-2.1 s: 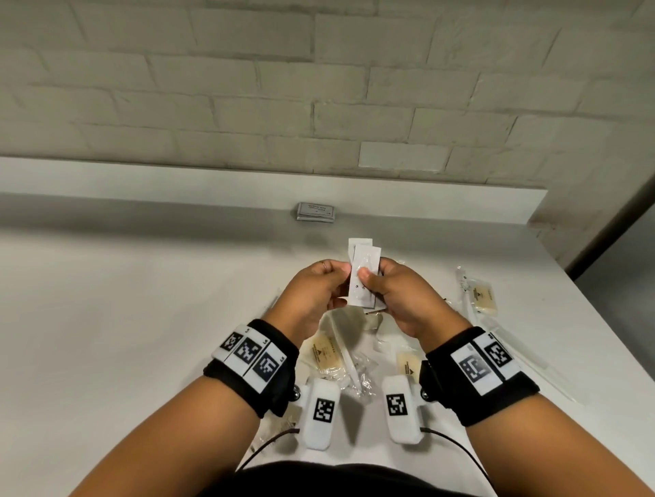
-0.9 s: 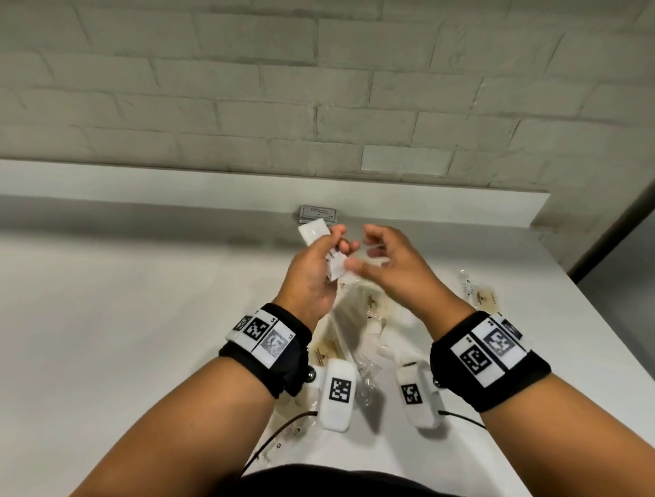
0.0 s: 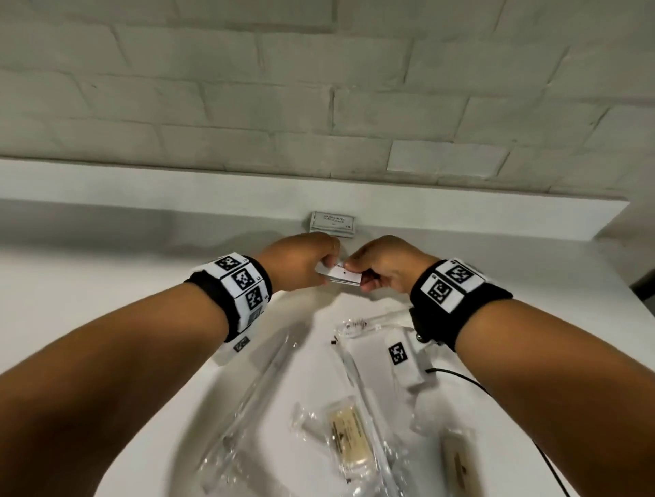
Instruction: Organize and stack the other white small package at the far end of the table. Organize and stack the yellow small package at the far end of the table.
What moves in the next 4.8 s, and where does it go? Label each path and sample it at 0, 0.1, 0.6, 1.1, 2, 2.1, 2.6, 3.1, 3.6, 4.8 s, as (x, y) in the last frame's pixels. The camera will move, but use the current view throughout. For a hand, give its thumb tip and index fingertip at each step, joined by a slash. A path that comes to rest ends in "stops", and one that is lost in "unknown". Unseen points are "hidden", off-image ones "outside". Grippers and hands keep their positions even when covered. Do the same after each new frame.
stack of small white packets: (341, 274) (334, 266) (333, 252) (330, 253) (333, 258) stops
small yellow packet: (408, 352) (408, 352) (408, 352) (408, 352) (408, 352) (408, 352) (414, 374) (365, 403) hidden (416, 313)
small yellow packet: (461, 463) (461, 463) (461, 463) (461, 463) (461, 463) (461, 463) (461, 463) (461, 463) (466, 477) hidden
small yellow packet: hidden hidden hidden hidden (511, 388) (511, 388) (519, 400) (518, 426) (459, 474) hidden
small yellow packet: (561, 364) (561, 364) (561, 364) (561, 364) (561, 364) (561, 364) (561, 364) (561, 364) (561, 364) (536, 386)
left hand: (327, 277)/(329, 264) (320, 272)/(323, 259) (328, 265)/(333, 248) (321, 269)/(321, 253) (331, 259)/(328, 231) (345, 273)/(345, 256) (406, 378)/(416, 349) (359, 422)/(364, 401) (343, 463)/(361, 434) (430, 326)/(409, 311)
right hand: (344, 267)/(349, 269) (332, 256)/(340, 263) (330, 273)/(337, 251) (337, 270)/(344, 251) (362, 251)/(362, 227) (385, 270)/(378, 254) (498, 379)/(525, 384) (496, 411)/(530, 421) outside/(461, 490) (547, 409)/(539, 394)

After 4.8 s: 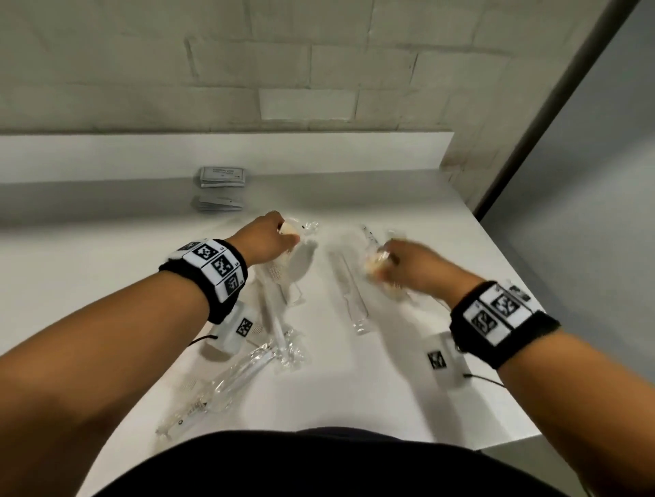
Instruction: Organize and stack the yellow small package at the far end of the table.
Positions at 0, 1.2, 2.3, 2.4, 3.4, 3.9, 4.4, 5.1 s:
small yellow packet: (290, 230) (344, 220) (298, 198) (297, 198) (295, 221) (299, 225) (312, 225) (307, 206)
small yellow packet: hidden hidden hidden hidden hidden (332, 218) (350, 192) (360, 205)
small yellow packet: (381, 266) (381, 230) (355, 199) (355, 201) (446, 169) (385, 245) (398, 230) (398, 230)
left hand: (297, 235)/(284, 229) (374, 215)/(377, 211) (339, 195)/(341, 193) (339, 197)/(342, 191) (314, 206)/(317, 209) (329, 221)/(323, 219) (319, 197)/(328, 207) (344, 213)/(326, 195)
right hand: (375, 271)/(375, 265) (357, 212)/(371, 202) (360, 216)/(368, 212) (359, 208)/(362, 200) (406, 160)/(416, 162) (376, 225)/(383, 232) (348, 199)/(341, 184) (353, 184)/(352, 182)

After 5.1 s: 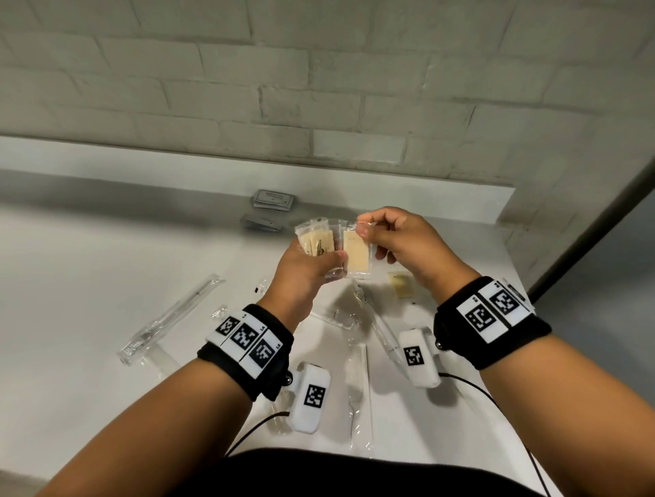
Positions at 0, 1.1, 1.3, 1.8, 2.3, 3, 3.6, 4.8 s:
small yellow packet: (315, 242) (309, 260) (310, 256) (305, 244) (305, 247) (323, 269) (316, 260) (331, 281)
small yellow packet: hidden hidden hidden hidden hidden (347, 268) (352, 252) (405, 266)
small yellow packet: hidden (341, 260) (344, 250) (343, 251) (350, 225) (407, 277) hidden hidden
small yellow packet: (356, 251) (400, 284) (400, 284) (400, 284) (400, 284) hidden hidden hidden
left hand: (346, 256)/(336, 234) (332, 262)/(331, 258) (332, 252)/(336, 247) (337, 252)/(336, 235) (334, 251)/(331, 243) (348, 275)/(347, 273) (339, 258)/(345, 256) (331, 269)/(333, 266)
right hand: (358, 229)/(358, 227) (362, 243)/(363, 246) (345, 259)/(348, 251) (352, 253)/(361, 258) (366, 234)/(375, 229) (401, 258)/(395, 260) (354, 268)/(351, 254) (404, 246)/(402, 245)

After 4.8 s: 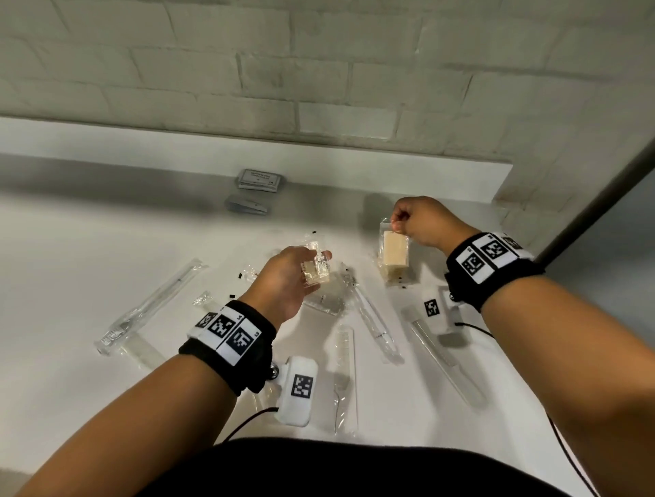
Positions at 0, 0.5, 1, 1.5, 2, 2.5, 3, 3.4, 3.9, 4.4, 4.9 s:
small yellow packet: (316, 266) (326, 247) (336, 250) (327, 238) (352, 258) (396, 255) (393, 253) (376, 244) (382, 251) (380, 257) (371, 224)
left hand: (316, 253)/(318, 250) (316, 250)/(317, 241) (321, 241)/(322, 236) (315, 241)/(311, 227) (318, 242)/(316, 231) (368, 253)/(372, 250) (390, 274)/(382, 263) (368, 265)/(353, 235) (385, 266)/(374, 234) (378, 264)/(372, 236) (370, 227)/(344, 205)
right hand: (394, 228)/(391, 227) (345, 227)/(347, 231) (356, 241)/(334, 238) (337, 257)/(344, 254) (357, 232)/(355, 234) (397, 235)/(393, 237) (390, 261)/(399, 263) (386, 257)/(384, 243) (388, 270)/(391, 223) (392, 266)/(384, 248) (376, 227)/(375, 219)

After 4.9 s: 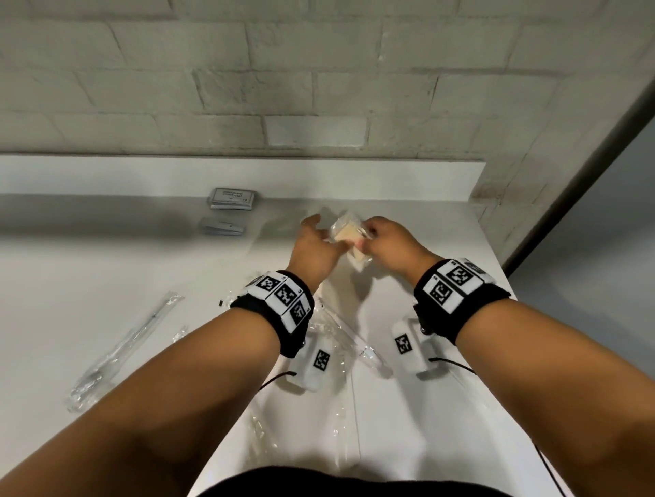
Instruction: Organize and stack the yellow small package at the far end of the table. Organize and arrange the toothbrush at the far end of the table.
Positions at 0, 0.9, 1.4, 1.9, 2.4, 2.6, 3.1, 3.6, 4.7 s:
small yellow packet: (352, 238) (285, 213) (279, 212) (278, 206) stops
toothbrush in clear wrapper: (125, 350) (125, 350) (125, 350) (125, 350) (125, 350) (125, 350) (125, 350) (155, 313) (323, 262)
toothbrush in clear wrapper: hidden hidden hidden (250, 388) (250, 388) (250, 388) (221, 366) (347, 307) (370, 264)
toothbrush in clear wrapper: hidden hidden (281, 319) (281, 319) (299, 332) (254, 301) (191, 411) (153, 315) (335, 266)
toothbrush in clear wrapper: (353, 338) (353, 338) (353, 338) (353, 338) (347, 323) (324, 301) (225, 360) (340, 315) (372, 262)
toothbrush in clear wrapper: hidden hidden hidden (176, 426) (176, 426) (176, 426) (193, 413) (152, 318) (317, 270)
left hand: (351, 242)/(322, 220) (275, 217)/(266, 217) (271, 197)/(268, 199) (272, 254)/(279, 250) (271, 322)/(277, 315) (210, 304)/(215, 302) (177, 435)/(178, 406) (128, 332)/(120, 326) (320, 242)/(301, 240)
right hand: (357, 241)/(356, 232) (284, 214)/(285, 210) (280, 199)/(282, 197) (307, 255)/(319, 260) (335, 336)/(345, 318) (323, 309)/(327, 305) (235, 377)/(240, 374) (365, 322)/(371, 314) (357, 247)/(372, 243)

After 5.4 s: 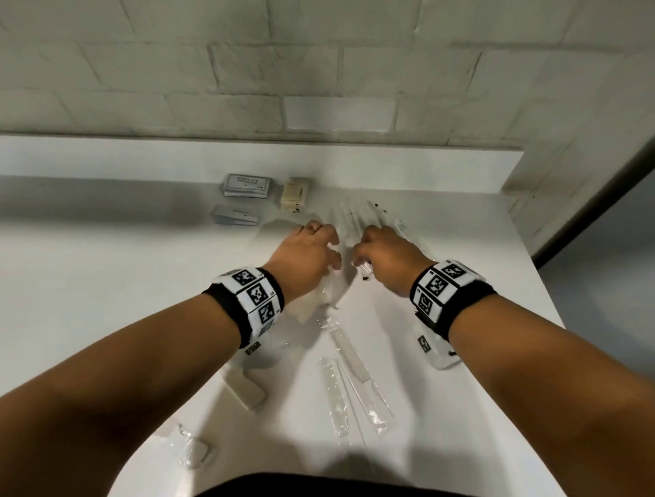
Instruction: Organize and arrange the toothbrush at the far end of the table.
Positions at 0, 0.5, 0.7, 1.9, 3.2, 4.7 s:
toothbrush in clear wrapper: (337, 237) (332, 221) (327, 268) (319, 264) (328, 210) (329, 201)
toothbrush in clear wrapper: hidden hidden hidden (405, 233) hidden (359, 209)
toothbrush in clear wrapper: (360, 246) (387, 222) (369, 268) (359, 277) (343, 214) (343, 202)
left hand: (330, 266)/(342, 263) (333, 208)/(334, 203) (322, 242)/(317, 225) (296, 266)/(296, 259) (334, 227)/(330, 213) (351, 236)/(350, 238)
right hand: (371, 258)/(355, 258) (383, 172)/(389, 162) (369, 199)/(379, 189) (383, 273)/(382, 274) (363, 213)/(362, 203) (357, 227)/(359, 232)

